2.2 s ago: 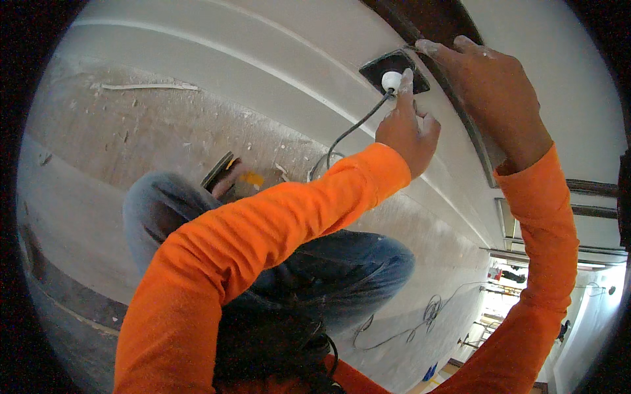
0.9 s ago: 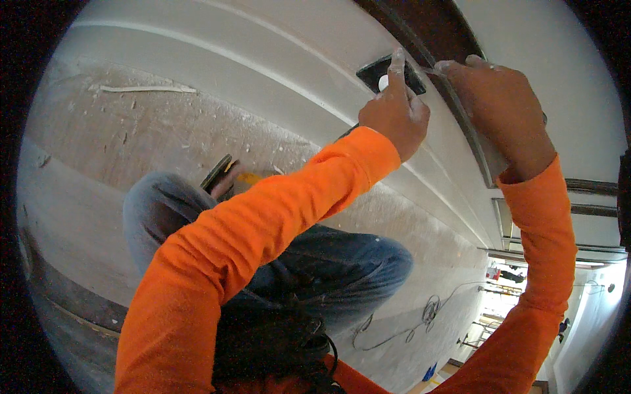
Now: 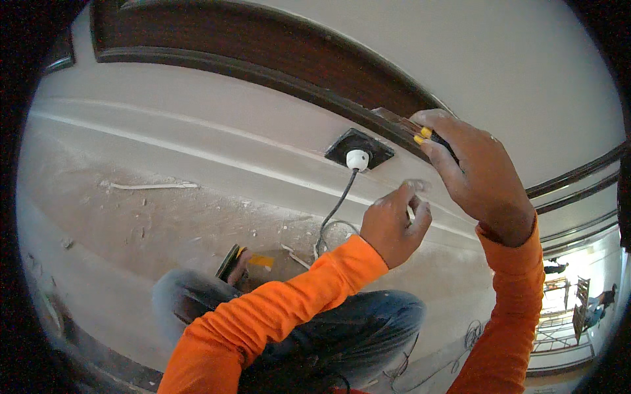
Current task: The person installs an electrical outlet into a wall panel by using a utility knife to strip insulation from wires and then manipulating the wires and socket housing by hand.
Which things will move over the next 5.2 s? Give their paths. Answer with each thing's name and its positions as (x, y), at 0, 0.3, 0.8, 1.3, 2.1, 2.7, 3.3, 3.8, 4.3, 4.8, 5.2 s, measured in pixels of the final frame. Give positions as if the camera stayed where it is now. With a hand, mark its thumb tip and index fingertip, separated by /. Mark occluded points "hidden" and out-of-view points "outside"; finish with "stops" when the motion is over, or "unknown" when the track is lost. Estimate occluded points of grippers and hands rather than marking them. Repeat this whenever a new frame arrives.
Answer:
yellow and black utility knife: (422, 134) (440, 164) (452, 194) (366, 256) (366, 242) (365, 248) (365, 253) (360, 255) stops
folded piece of sandpaper: (410, 212) (339, 174) (308, 181) (326, 246) (340, 225) (349, 220) (305, 153) (332, 127) (316, 146) stops
left hand: (424, 207)/(418, 192) (351, 166)/(348, 135) (318, 178)/(320, 152) (317, 191)/(325, 202) (339, 215)/(334, 217) (336, 210)/(344, 208) (317, 160)/(308, 149) (331, 137)/(321, 130) (319, 151)/(311, 140) stops
right hand: (432, 146)/(425, 123) (445, 174)/(441, 150) (453, 206)/(452, 181) (346, 255)/(357, 247) (351, 230)/(350, 225) (360, 225)/(351, 227) (364, 230)/(355, 231) (354, 235)/(345, 237) (355, 235)/(348, 239) stops

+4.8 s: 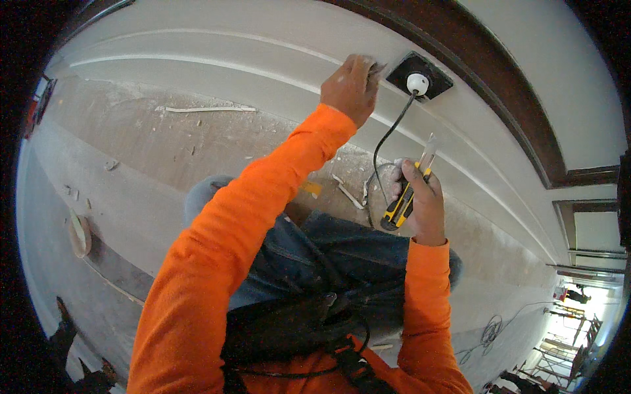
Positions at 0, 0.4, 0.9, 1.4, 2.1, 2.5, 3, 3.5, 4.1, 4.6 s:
folded piece of sandpaper: (375, 70) (376, 69) (367, 81) (366, 73) (375, 75) (360, 69) (340, 62) (369, 78) (355, 125) (359, 124)
left hand: (375, 76)/(370, 65) (376, 80)/(372, 68) (374, 85)/(369, 75) (366, 80)/(361, 67) (372, 77)/(368, 67) (366, 79)/(365, 70) (349, 66)/(343, 57) (368, 79)/(363, 70) (369, 114)/(358, 102) (369, 120)/(370, 90)

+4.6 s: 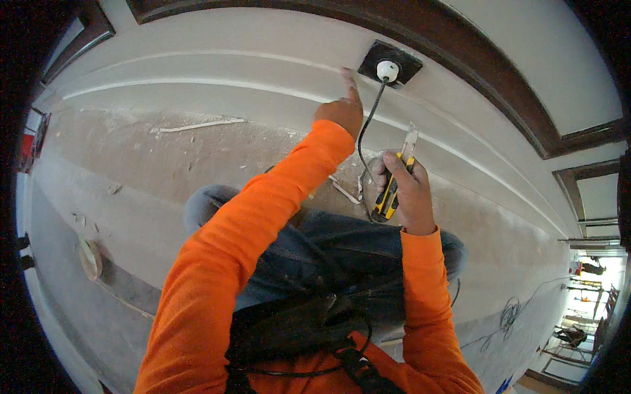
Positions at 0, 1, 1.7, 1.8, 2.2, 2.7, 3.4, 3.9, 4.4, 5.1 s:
yellow and black utility knife: (396, 177) (402, 177) (409, 178) (412, 178) (411, 180) (408, 179) (414, 181) (409, 177) (393, 178) (454, 175)
folded piece of sandpaper: (345, 121) (353, 120) (286, 87) (256, 68) (371, 131) (313, 100) (325, 112) (333, 120) (349, 95) (368, 104)
left hand: (355, 116)/(352, 87) (358, 91)/(350, 104) (300, 81)/(288, 79) (269, 63)/(262, 65) (371, 123)/(366, 116) (319, 89)/(313, 87) (357, 137)/(357, 126) (339, 105)/(332, 101) (358, 98)/(358, 71) (412, 132)/(412, 118)
right hand: (391, 154)/(383, 162) (395, 156)/(388, 163) (406, 154)/(397, 166) (406, 155)/(398, 166) (408, 154)/(399, 164) (409, 154)/(399, 165) (413, 155)/(405, 164) (413, 152)/(404, 158) (391, 164)/(388, 164) (467, 150)/(458, 143)

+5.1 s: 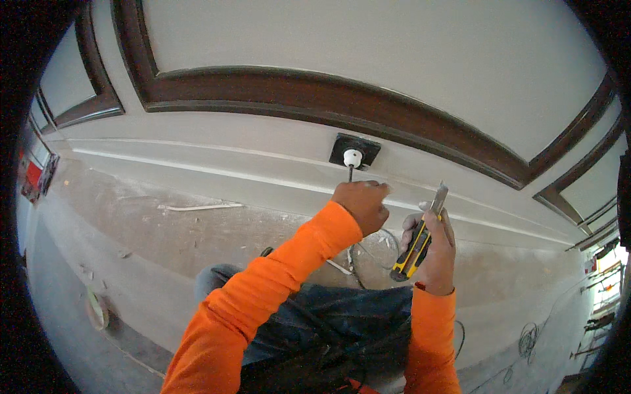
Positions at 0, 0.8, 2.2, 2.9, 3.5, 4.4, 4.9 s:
yellow and black utility knife: (421, 236) (365, 137) (378, 131) (381, 137) (400, 159) (428, 193) (420, 194)
folded piece of sandpaper: (340, 188) (358, 194) hidden hidden (362, 206) stops
left hand: (382, 205)/(382, 192) (365, 199)/(366, 193) (370, 205)/(367, 198) (368, 208)/(366, 201) (365, 210)/(365, 203) stops
right hand: (429, 212)/(421, 207) (377, 142)/(375, 129) (399, 132)/(384, 119) (393, 152)/(391, 138) (401, 158)/(400, 145) (394, 162)/(401, 156) (386, 159)/(393, 159)

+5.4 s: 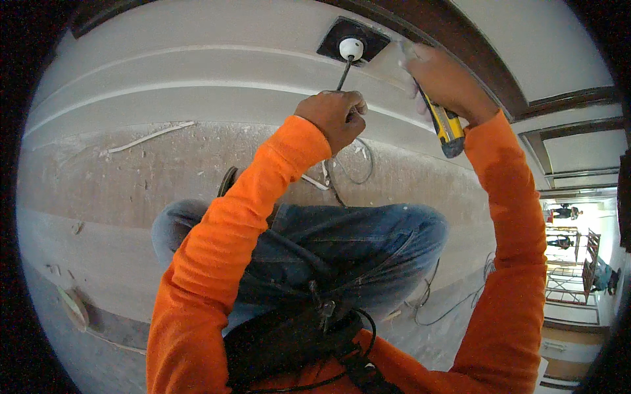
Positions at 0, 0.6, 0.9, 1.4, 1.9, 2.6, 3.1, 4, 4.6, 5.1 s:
yellow and black utility knife: (435, 103) (427, 99) (427, 114) (426, 150) (449, 153) (421, 143) (415, 134) (410, 66) (409, 75) (406, 78)
folded piece of sandpaper: (351, 116) (348, 115) (357, 105) (369, 92) (382, 78) (370, 96) (347, 67) (361, 76) hidden hidden
left hand: (359, 121)/(357, 112) (355, 120)/(355, 110) (360, 108)/(358, 97) (386, 80)/(346, 27) (398, 82)/(380, 68) (381, 84)/(372, 80) (371, 66)/(354, 65) (374, 73)/(373, 30) (375, 83)/(385, 36) (379, 90)/(381, 40)
right hand: (399, 60)/(404, 67) (392, 57)/(395, 62) (412, 76)/(410, 87) (423, 123)/(411, 132) (449, 132)/(434, 136) (419, 146)/(407, 145) (413, 125)/(405, 123) (401, 55)/(401, 69) (401, 56)/(400, 73) (399, 52)/(395, 71)

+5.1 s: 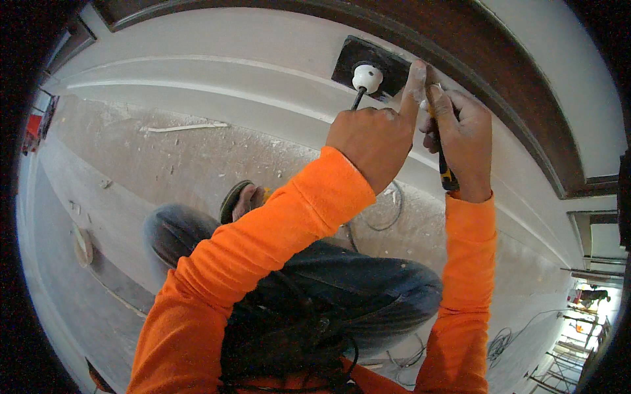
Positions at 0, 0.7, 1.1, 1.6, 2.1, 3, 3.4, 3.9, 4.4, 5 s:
yellow and black utility knife: (439, 123) (406, 119) (399, 189) (452, 134) (452, 112) (457, 108) (448, 103) (456, 108) (452, 106) (446, 103)
folded piece of sandpaper: hidden (348, 148) (319, 158) (355, 183) (386, 144) (384, 143) (387, 146) (384, 147) hidden hidden
left hand: (403, 133)/(411, 70) (370, 134)/(362, 95) (362, 149)/(354, 143) (401, 107)/(393, 119) (408, 150)/(405, 143) (407, 144)/(401, 142) (411, 148)/(403, 145) (406, 148)/(402, 145) (401, 129)/(406, 71) (400, 125)/(407, 65)
right hand: (434, 89)/(429, 112) (380, 100)/(390, 108) (373, 174)/(379, 179) (453, 136)/(448, 147) (452, 118)/(455, 122) (452, 112)/(460, 114) (445, 108)/(453, 111) (453, 111)/(463, 112) (450, 111)/(457, 115) (445, 108)/(451, 117)

